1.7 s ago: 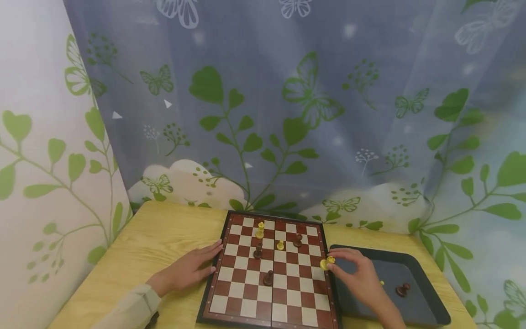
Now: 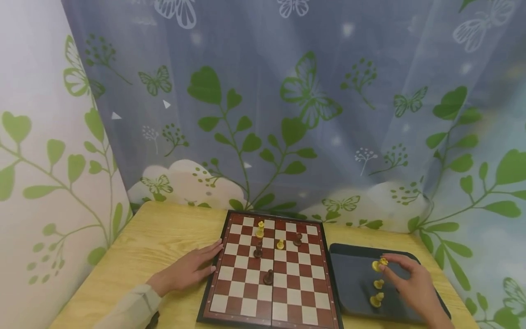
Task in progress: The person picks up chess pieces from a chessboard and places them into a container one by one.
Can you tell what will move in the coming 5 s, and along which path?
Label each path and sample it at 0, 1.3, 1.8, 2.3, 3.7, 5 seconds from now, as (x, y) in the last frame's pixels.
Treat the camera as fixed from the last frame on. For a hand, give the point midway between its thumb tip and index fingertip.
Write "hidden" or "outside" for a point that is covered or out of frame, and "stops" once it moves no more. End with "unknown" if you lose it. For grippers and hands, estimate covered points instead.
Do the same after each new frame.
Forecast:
tall yellow chess piece: (379, 265) (388, 267) (387, 268) (386, 273) (380, 274) (380, 274)
right hand: (373, 257) (383, 257) (379, 260) (378, 264) (357, 249) (305, 234)

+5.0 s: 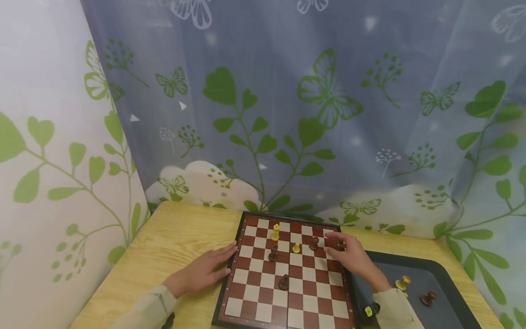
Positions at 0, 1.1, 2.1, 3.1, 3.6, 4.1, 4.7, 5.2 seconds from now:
dark brown chess piece: (314, 244) (314, 244) (315, 247) (327, 247) (335, 251) (342, 258) (357, 268) (373, 272)
right hand: (321, 238) (312, 237) (311, 242) (324, 239) (332, 243) (339, 251) (350, 260) (366, 263)

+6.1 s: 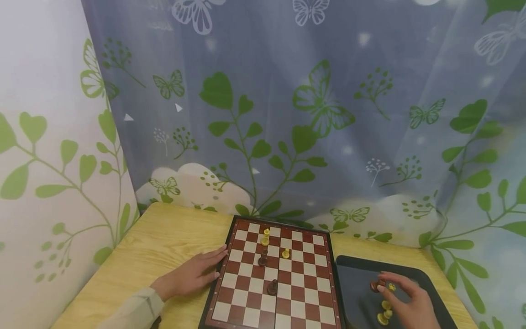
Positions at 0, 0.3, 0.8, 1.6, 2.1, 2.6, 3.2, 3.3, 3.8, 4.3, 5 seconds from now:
dark brown chess piece: (376, 285) (384, 289) (404, 296) (411, 308) (408, 315) (406, 317) (406, 318) (407, 318) (411, 318) (416, 319) (416, 319)
right hand: (371, 273) (379, 277) (399, 282) (411, 292) (406, 295) (399, 300) (401, 297) (400, 297) (354, 281) (304, 275) (273, 275)

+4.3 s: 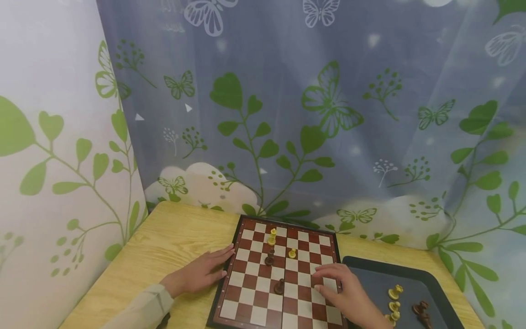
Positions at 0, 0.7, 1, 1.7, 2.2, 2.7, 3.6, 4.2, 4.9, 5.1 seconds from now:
dark brown chess bishop: (279, 287) (279, 287) (279, 287) (280, 287) (280, 287) (280, 287) (304, 284) (334, 288) (354, 298) (358, 300)
right hand: (311, 275) (280, 274) (278, 275) (278, 275) (277, 275) (277, 277) (302, 273) (331, 277) (349, 285) (352, 286)

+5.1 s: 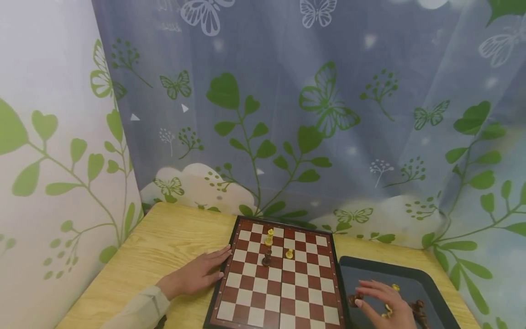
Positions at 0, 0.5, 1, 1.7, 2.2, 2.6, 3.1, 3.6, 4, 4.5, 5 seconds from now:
dark brown chess bishop: (355, 300) (364, 299) (376, 299) (380, 298) (380, 310) stops
right hand: (350, 286) (361, 284) (372, 282) (375, 281) (379, 281) (373, 280) (344, 275) (313, 261) (296, 249) (287, 247) (287, 246)

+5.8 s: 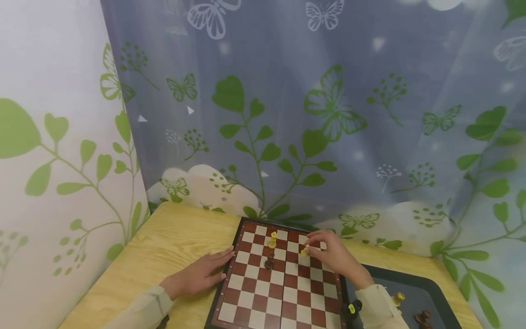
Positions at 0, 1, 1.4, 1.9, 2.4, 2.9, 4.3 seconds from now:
yellow chess pawn: (304, 251) (370, 264) (383, 271) (399, 278) (413, 291) (417, 293) outside
right hand: (303, 244) (362, 257) (375, 263) (390, 270) (404, 280) (405, 282) (393, 290)

